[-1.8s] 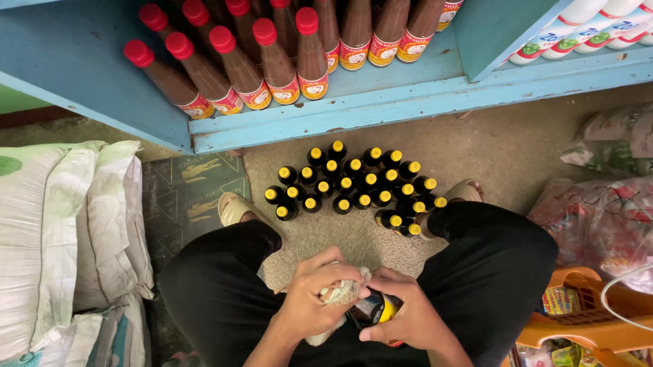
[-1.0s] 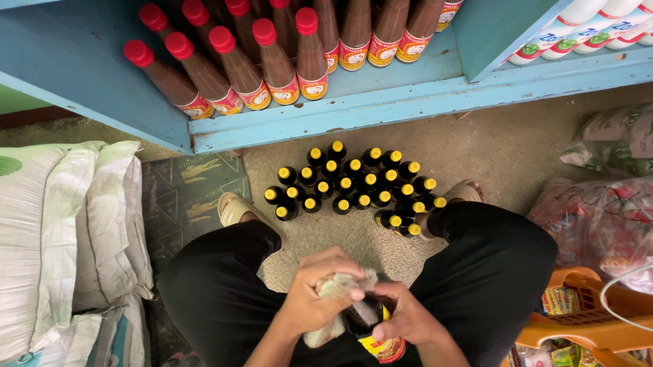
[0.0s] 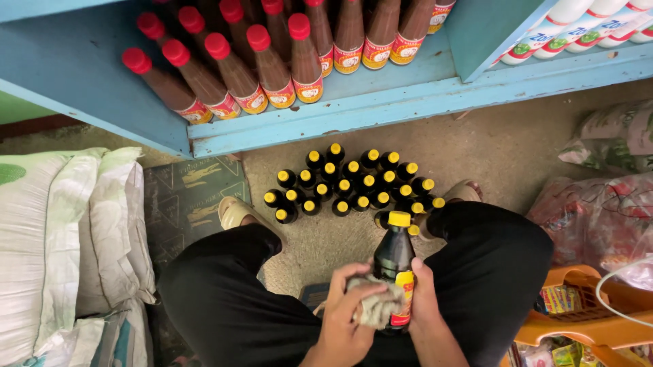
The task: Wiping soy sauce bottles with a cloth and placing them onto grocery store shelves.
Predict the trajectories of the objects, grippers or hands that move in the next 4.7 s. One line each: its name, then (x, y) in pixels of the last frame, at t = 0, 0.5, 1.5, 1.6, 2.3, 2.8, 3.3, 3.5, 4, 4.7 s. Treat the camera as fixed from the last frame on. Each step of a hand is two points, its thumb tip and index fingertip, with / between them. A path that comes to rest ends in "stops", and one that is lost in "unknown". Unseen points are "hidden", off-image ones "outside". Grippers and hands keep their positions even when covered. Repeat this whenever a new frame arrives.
grey wiping cloth: (375, 303) (373, 292) (367, 308) (362, 314) (289, 252) outside (96, 12) outside outside outside
yellow-capped soy sauce bottle: (395, 273) (403, 268) (394, 272) (386, 271) (342, 234) outside outside outside outside outside
left hand: (379, 310)/(388, 287) (376, 295)/(382, 278) (358, 269)/(358, 252) (349, 268)/(358, 262) (305, 244)/(287, 222) outside outside outside outside outside
right hand: (417, 260)/(377, 258) (424, 257)/(389, 243) (386, 293)/(397, 241) (378, 295)/(389, 243) (336, 270)/(348, 204) outside outside outside outside outside

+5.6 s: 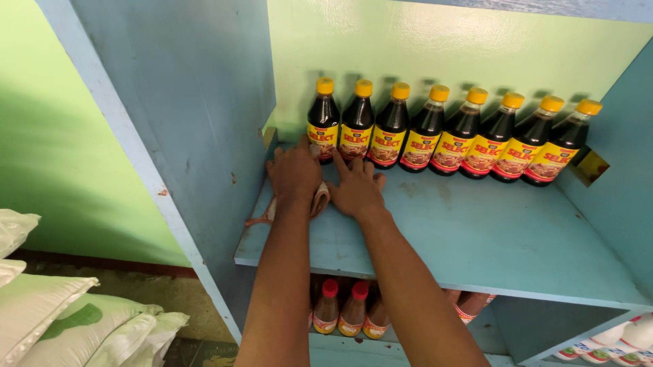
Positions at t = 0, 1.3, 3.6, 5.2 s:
yellow-capped soy sauce bottle: (323, 122) (324, 121) (339, 112) (339, 112)

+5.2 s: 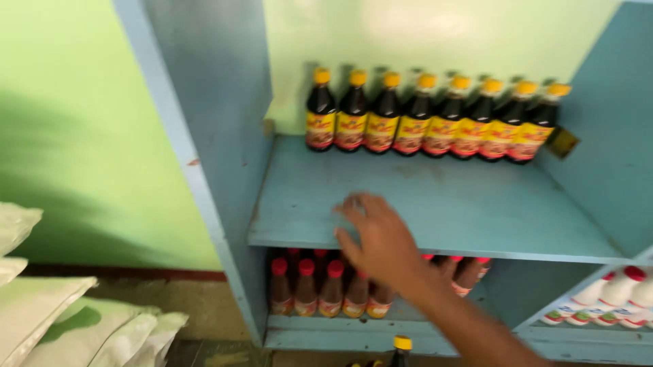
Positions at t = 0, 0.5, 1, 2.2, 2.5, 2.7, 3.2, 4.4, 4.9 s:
yellow-capped soy sauce bottle: hidden hidden (413, 274) (391, 148) stops
yellow-capped soy sauce bottle: (474, 122) (474, 122) (474, 122) (474, 122) (467, 97) (462, 98) (450, 103) (429, 108) (426, 110)
yellow-capped soy sauce bottle: (504, 124) (504, 124) (482, 95) (500, 90) (491, 97) stops
right hand: (339, 232)/(339, 210) (417, 148)/(425, 146) (437, 150)/(430, 132) (441, 152)/(433, 135) (434, 150)/(414, 136) (437, 149)/(416, 135) (440, 152)/(418, 138) (422, 88)/(422, 70) (421, 86)/(423, 69)

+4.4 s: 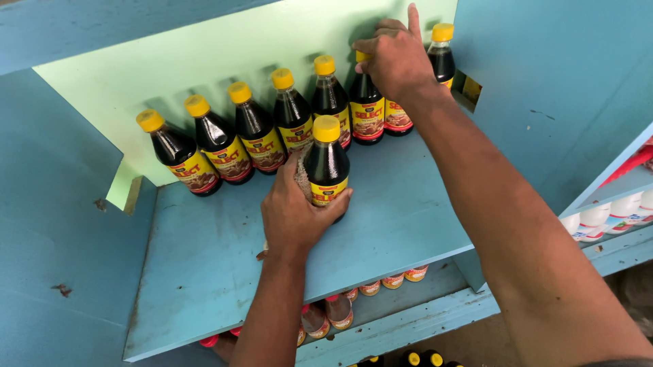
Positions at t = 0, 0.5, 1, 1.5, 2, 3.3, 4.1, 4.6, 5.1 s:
yellow-capped soy sauce bottle: (293, 116) (293, 116) (293, 116) (293, 116) (293, 116) (292, 126) (286, 131) stops
yellow-capped soy sauce bottle: (331, 100) (331, 100) (329, 101) (330, 105) (331, 104) (322, 130) stops
yellow-capped soy sauce bottle: (366, 102) (365, 103) (327, 83) stops
right hand: (362, 68)/(357, 44) (358, 67)/(356, 44) (314, 88)/(311, 56) (323, 89)/(313, 63) (323, 88)/(314, 63) (281, 97)/(268, 74) (273, 98)/(261, 82) stops

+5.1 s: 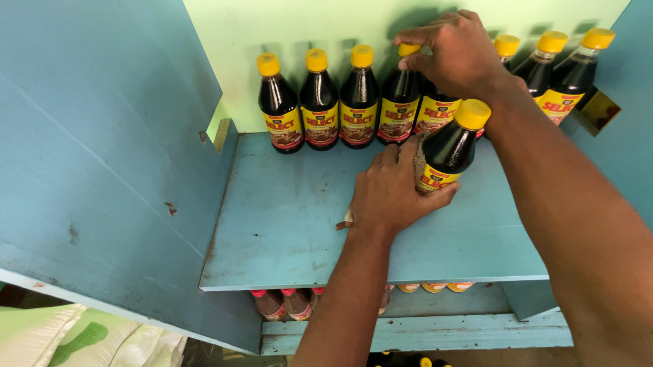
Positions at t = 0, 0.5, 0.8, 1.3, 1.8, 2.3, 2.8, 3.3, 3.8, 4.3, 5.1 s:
yellow-capped soy sauce bottle: (449, 151) (448, 153) (438, 163) (437, 162) (437, 163) (446, 153) (447, 153) (447, 153) (437, 165) (435, 167) (440, 169)
yellow-capped soy sauce bottle: (359, 101) (359, 101) (359, 101) (359, 101) (360, 101) (358, 99) (358, 99) (358, 99) (361, 103) (362, 105) (366, 126)
yellow-capped soy sauce bottle: (400, 99) (394, 109) (394, 109) (394, 109) (394, 109) (391, 103) (392, 104) (381, 117) stops
right hand: (405, 64)/(399, 39) (366, 66)/(362, 32) (356, 80)/(351, 50) (359, 77)/(354, 50) (360, 78)/(353, 47) (412, 87)/(392, 48) (416, 84)/(402, 59) (374, 74)/(371, 26) (359, 85)/(351, 54) (360, 87)/(354, 56) (328, 90)/(318, 23)

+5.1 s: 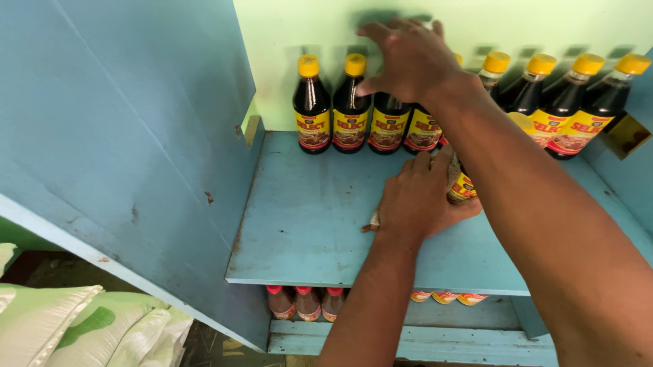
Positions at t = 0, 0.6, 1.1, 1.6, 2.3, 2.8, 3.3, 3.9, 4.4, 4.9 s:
grey wiping cloth: (452, 175) (375, 223) (375, 223) (377, 221) (378, 222) (386, 216) (387, 215) (386, 215) (364, 228) (470, 329)
yellow-capped soy sauce bottle: (466, 180) (500, 150) (498, 149) (503, 149) (502, 149) (497, 153) (498, 150) (499, 146) (455, 186) (519, 340)
yellow-capped soy sauce bottle: (350, 108) (353, 117) (352, 118) (352, 115) (347, 125) stops
left hand: (476, 197)/(446, 148) (457, 198)/(437, 167) (455, 198)/(437, 169) (454, 199)/(438, 171) (456, 196)/(440, 167) (443, 183)/(436, 183) (443, 186)/(436, 187) (445, 188)/(437, 190) (455, 207)/(430, 165) outside/(493, 334)
right hand: (362, 95)/(361, 29) (356, 96)/(341, 63) (354, 97)/(343, 62) (353, 98)/(344, 67) (323, 83)/(324, 35) (311, 99)/(302, 66) (313, 98)/(300, 63) (309, 100)/(287, 54) (397, 265)/(404, 225) outside/(536, 356)

